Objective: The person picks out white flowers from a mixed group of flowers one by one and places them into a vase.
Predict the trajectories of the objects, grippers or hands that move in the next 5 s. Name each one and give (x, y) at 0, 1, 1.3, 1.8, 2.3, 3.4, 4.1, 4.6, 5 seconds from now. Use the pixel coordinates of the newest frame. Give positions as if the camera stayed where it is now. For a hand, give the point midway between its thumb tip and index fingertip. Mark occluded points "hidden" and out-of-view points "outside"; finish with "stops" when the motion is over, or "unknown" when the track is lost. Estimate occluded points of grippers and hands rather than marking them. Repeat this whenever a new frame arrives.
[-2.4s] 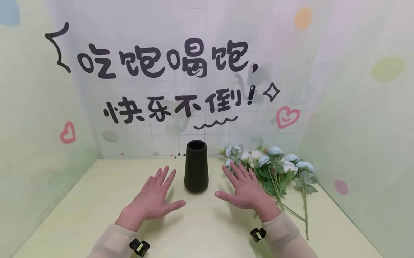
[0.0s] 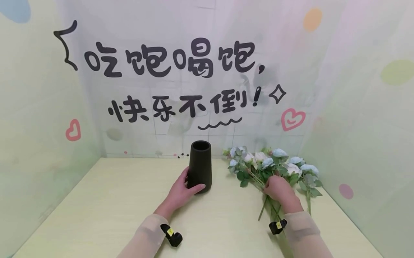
light blue flower sprig: (252, 175) (248, 167) (245, 165) (238, 170) (232, 180) stops
right hand: (261, 192) (254, 181) (248, 179) (239, 184) (233, 193) (271, 185) (275, 186) (277, 177) (277, 173)

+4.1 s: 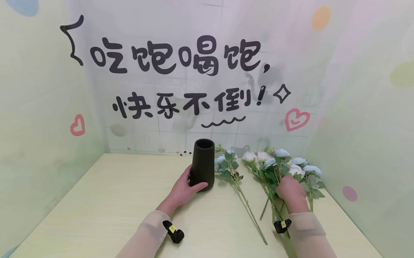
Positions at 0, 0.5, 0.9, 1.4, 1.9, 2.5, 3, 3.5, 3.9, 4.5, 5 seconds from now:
light blue flower sprig: (280, 177) (279, 173) (280, 166) (273, 160) (252, 170) (241, 181) stops
right hand: (278, 185) (279, 177) (280, 173) (268, 166) (247, 171) (235, 185) (240, 182) (261, 179) (268, 185) (263, 186) (264, 174)

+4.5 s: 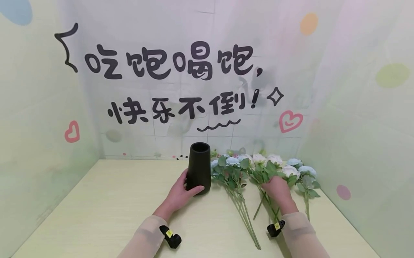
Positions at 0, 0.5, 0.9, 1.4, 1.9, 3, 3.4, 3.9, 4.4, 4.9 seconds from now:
pinkish-white rose: (266, 181) (265, 172) (262, 164) (255, 154) (241, 143) (228, 114) (229, 114) (215, 127) (206, 137) (201, 142)
right hand: (260, 188) (260, 175) (256, 167) (247, 156) (233, 147) (219, 120) (219, 121) (207, 133) (200, 142) (196, 149)

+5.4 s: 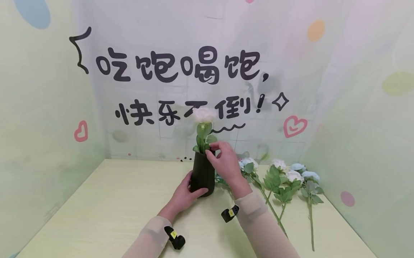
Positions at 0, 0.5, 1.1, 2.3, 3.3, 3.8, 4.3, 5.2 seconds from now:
large white rose: (271, 190) (271, 190) (271, 190) (271, 190) (271, 190) (271, 189) (271, 186) (269, 169)
right hand: (202, 149) (205, 151) (217, 160) (260, 159) (266, 190) (267, 191) (267, 188) (265, 167)

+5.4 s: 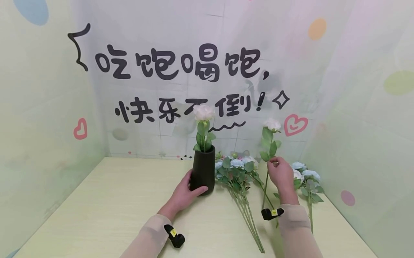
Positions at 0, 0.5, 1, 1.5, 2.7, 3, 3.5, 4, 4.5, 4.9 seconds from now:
large white rose: (268, 163) (264, 154) (263, 149) (260, 144) (264, 136) (266, 135) (262, 129) (237, 121) (209, 132) (205, 140)
right hand: (263, 162) (258, 153) (257, 148) (253, 144) (256, 140) (256, 138) (251, 133) (226, 125) (205, 137) (203, 148)

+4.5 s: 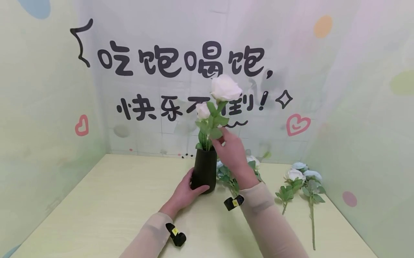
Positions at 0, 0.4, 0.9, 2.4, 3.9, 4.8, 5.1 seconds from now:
large white rose: (212, 131) (207, 139) (207, 144) (204, 141) (204, 146) stops
right hand: (207, 136) (205, 147) (204, 146) (198, 143) (214, 153) (251, 147) (262, 148)

